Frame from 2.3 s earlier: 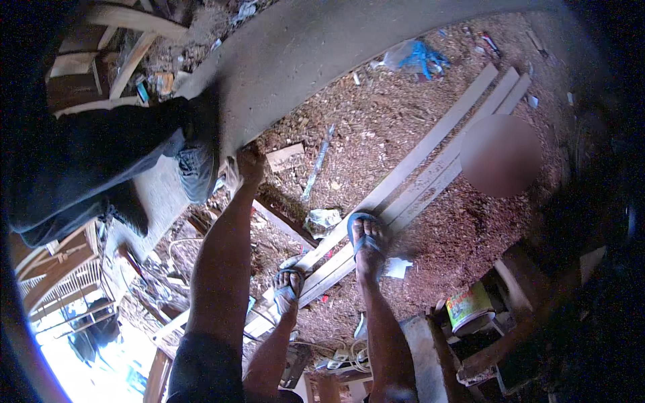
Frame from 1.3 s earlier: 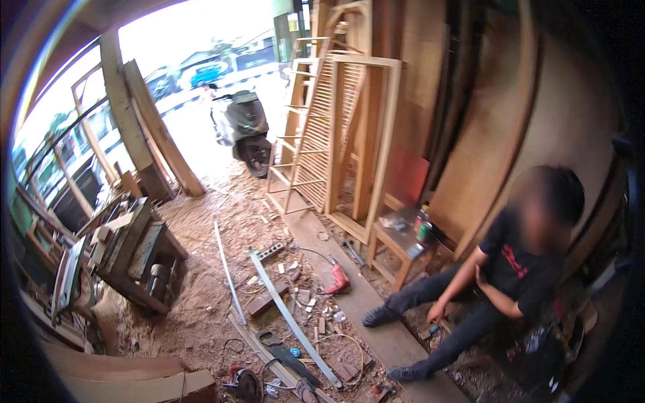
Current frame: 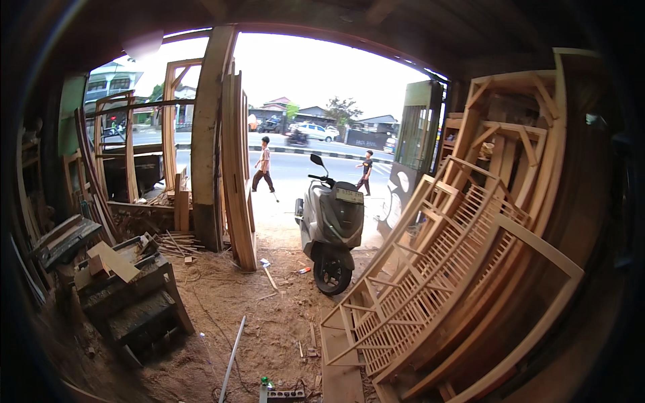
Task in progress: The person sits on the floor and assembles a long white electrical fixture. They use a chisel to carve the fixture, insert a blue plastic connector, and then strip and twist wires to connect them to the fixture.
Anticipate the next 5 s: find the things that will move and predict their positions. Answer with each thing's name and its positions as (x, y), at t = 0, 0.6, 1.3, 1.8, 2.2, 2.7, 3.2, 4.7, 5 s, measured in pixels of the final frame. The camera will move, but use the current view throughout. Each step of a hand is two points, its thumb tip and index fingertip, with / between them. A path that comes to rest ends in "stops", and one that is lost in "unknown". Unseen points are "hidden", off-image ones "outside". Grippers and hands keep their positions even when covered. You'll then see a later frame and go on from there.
wide chisel with frayed wooden handle: hidden hidden (292, 359) (278, 369) (282, 370) (282, 378) (290, 384) (293, 378) (286, 385)
blue plastic end connector with white lamp socket: hidden hidden (261, 379) (270, 381) (276, 384) (272, 383) (274, 385) stops
left hand: outside outside (262, 397)/(259, 398) (274, 395)/(267, 391) (280, 398)/(273, 395) stops
right hand: outside (345, 384)/(339, 383) (293, 365)/(291, 360) (277, 377)/(275, 371) (277, 374)/(277, 370) (279, 382)/(280, 375) (287, 390)/(284, 384) (293, 378)/(291, 378) (285, 386)/(287, 385)

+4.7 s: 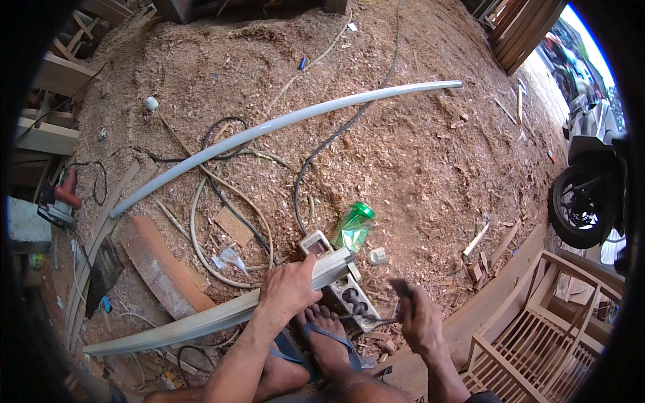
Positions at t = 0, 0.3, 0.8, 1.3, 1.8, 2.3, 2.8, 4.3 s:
wide chisel with frayed wooden handle: (406, 296) (372, 297) (371, 305) (376, 311) (380, 309) (378, 306) (379, 309) (403, 320)
blue plastic end connector with white lamp socket: (350, 260) (352, 259) (354, 260) (355, 259) (355, 261) (354, 259) (355, 260) (361, 273)
left hand: (316, 291)/(308, 266) (318, 292)/(310, 266) (317, 290)/(312, 263) (317, 289)/(313, 263) (315, 287)/(315, 265) (313, 278)/(314, 269) (313, 278)/(315, 270) (332, 298)/(325, 274)
right hand: (404, 297)/(404, 288) (369, 299)/(376, 298) (364, 299)/(369, 284) (366, 292)/(373, 290) (370, 292)/(375, 289) (364, 285)/(372, 282) (367, 289)/(372, 284) (381, 295)/(384, 287)

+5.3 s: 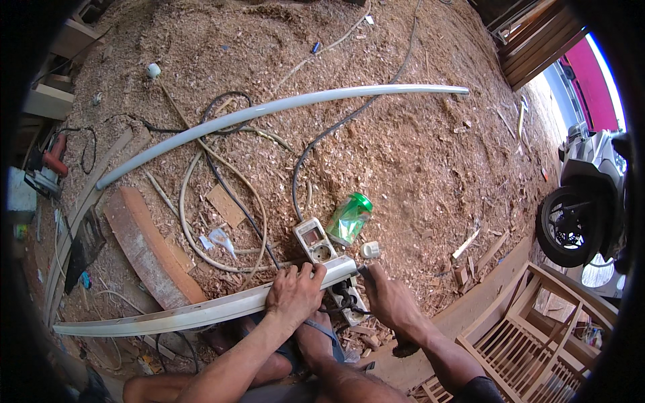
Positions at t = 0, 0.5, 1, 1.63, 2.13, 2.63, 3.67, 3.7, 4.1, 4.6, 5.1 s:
long white light fixture housing: (210, 312) (214, 316) (221, 321) stops
wide chisel with frayed wooden handle: (386, 310) (389, 316) (391, 327) (385, 324) (379, 325) (386, 318) (400, 318) (401, 318) (405, 318) (403, 319) (400, 325)
left hand: (317, 290)/(317, 271) (314, 295)/(324, 269) (313, 302)/(328, 268) (313, 301)/(318, 270) (316, 304)/(322, 273) (318, 302)/(324, 274) (316, 297)/(322, 277) (316, 297)/(323, 277) (316, 299)/(323, 275) (317, 304)/(325, 273) (320, 304)/(323, 277)
right hand: (366, 281)/(374, 274) (369, 291)/(375, 284) (375, 302)/(378, 296) (370, 302)/(375, 294) (368, 303)/(372, 299) (373, 294)/(376, 288) (370, 294)/(375, 286) (370, 294)/(375, 286) (362, 288)/(372, 286) (369, 292)/(377, 287) (371, 298)/(380, 294)

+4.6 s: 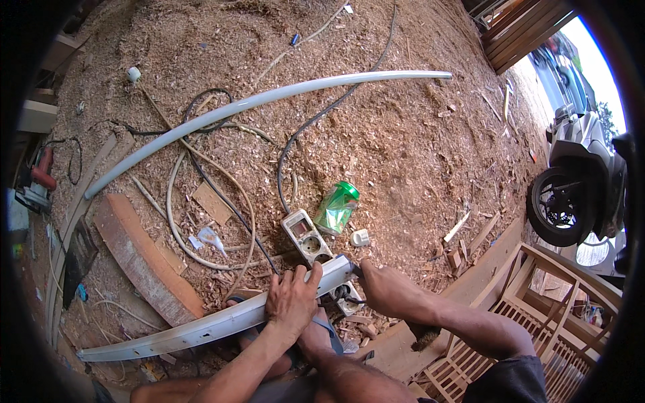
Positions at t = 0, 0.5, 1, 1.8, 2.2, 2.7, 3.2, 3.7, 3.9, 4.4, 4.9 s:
long white light fixture housing: (220, 324) (219, 322) (207, 321) (207, 321) (206, 319) (207, 320) (204, 321) (215, 325) (224, 326) stops
wide chisel with frayed wooden handle: (398, 306) (396, 312) (398, 310) (402, 300) (400, 303) (404, 302) (401, 297) (408, 312) (401, 323) (406, 315) (404, 314)
blue plastic end connector with white lamp socket: (348, 265) (350, 265) (349, 267) (347, 270) (345, 270) (346, 271) (345, 272) (350, 276) (352, 276) (343, 278) (345, 273)
left hand: (311, 297)/(317, 265) (314, 296)/(314, 268) (318, 303)/(317, 276) (317, 304)/(313, 281) (318, 304)/(312, 279) (315, 305)/(314, 281) (316, 305)/(314, 279) (318, 308)/(317, 280) (321, 304)/(318, 272) (308, 296)/(313, 278) (314, 291)/(318, 272)
right hand: (361, 280)/(369, 275) (365, 286)/(373, 282) (365, 284)/(375, 283) (361, 298)/(366, 280) (362, 288)/(363, 277) (364, 292)/(365, 284) (363, 288)/(362, 278) (363, 297)/(370, 293) (368, 306)/(372, 303) (375, 297)/(380, 289) (366, 296)/(378, 293)

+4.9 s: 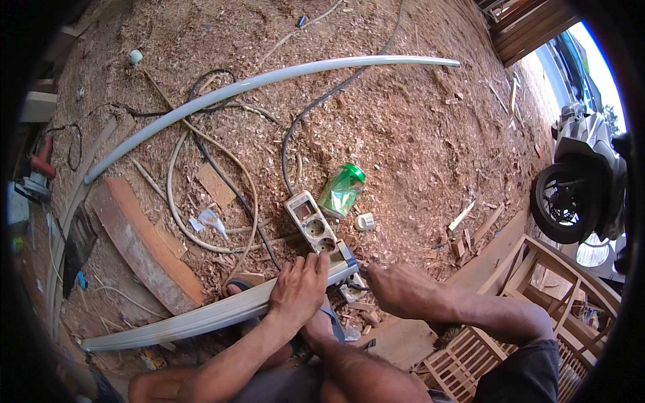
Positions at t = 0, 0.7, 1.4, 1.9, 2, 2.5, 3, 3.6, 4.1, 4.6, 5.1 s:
right hand: (371, 281)/(382, 279) (369, 280)/(374, 276) (370, 279)/(375, 277) (357, 276)/(368, 277) (354, 276)/(365, 276) (370, 277)/(378, 274) (368, 280)/(377, 282) (366, 279)/(374, 282) (361, 277)/(372, 279) (364, 276)/(373, 278) (356, 278)/(363, 286)

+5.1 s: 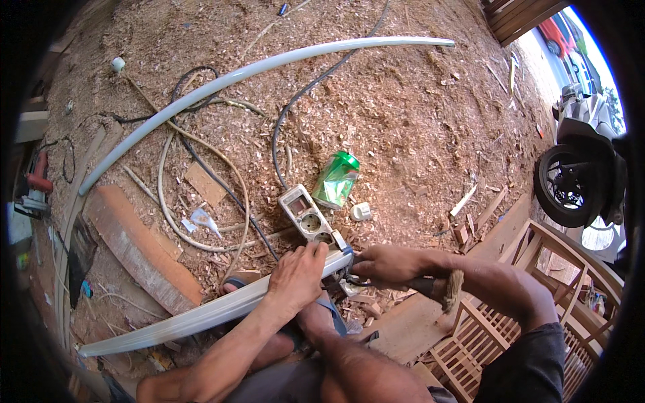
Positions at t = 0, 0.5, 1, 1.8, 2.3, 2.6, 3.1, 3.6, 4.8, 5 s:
long white light fixture housing: (220, 311) (217, 316) (232, 352) (235, 361) (227, 357) (221, 353) (220, 347) (221, 345) (232, 363) (228, 355)
wide chisel with frayed wooden handle: (411, 280) (413, 253) (413, 228) stops
blue plastic end connector with white lamp socket: (345, 248) (343, 258) (351, 305) (364, 325) (377, 313) (371, 312) (353, 282) (351, 278) (339, 302) (341, 296)
left hand: (314, 275)/(320, 251) (309, 280)/(311, 258) (338, 333)/(329, 299) (327, 343)/(324, 326) (329, 334)/(326, 319) (329, 325)/(327, 311) (330, 324)/(327, 304) (326, 328)/(324, 308) (318, 349)/(322, 321) (314, 339)/(315, 307)
right hand: (354, 272)/(362, 279) (394, 247)/(402, 243) (354, 330)/(356, 305) (373, 351)/(370, 314) (379, 338)/(362, 301) (367, 332)/(365, 288) (357, 276)/(357, 273) (343, 268)/(355, 283) (339, 300)/(354, 309) (345, 314)/(350, 296)

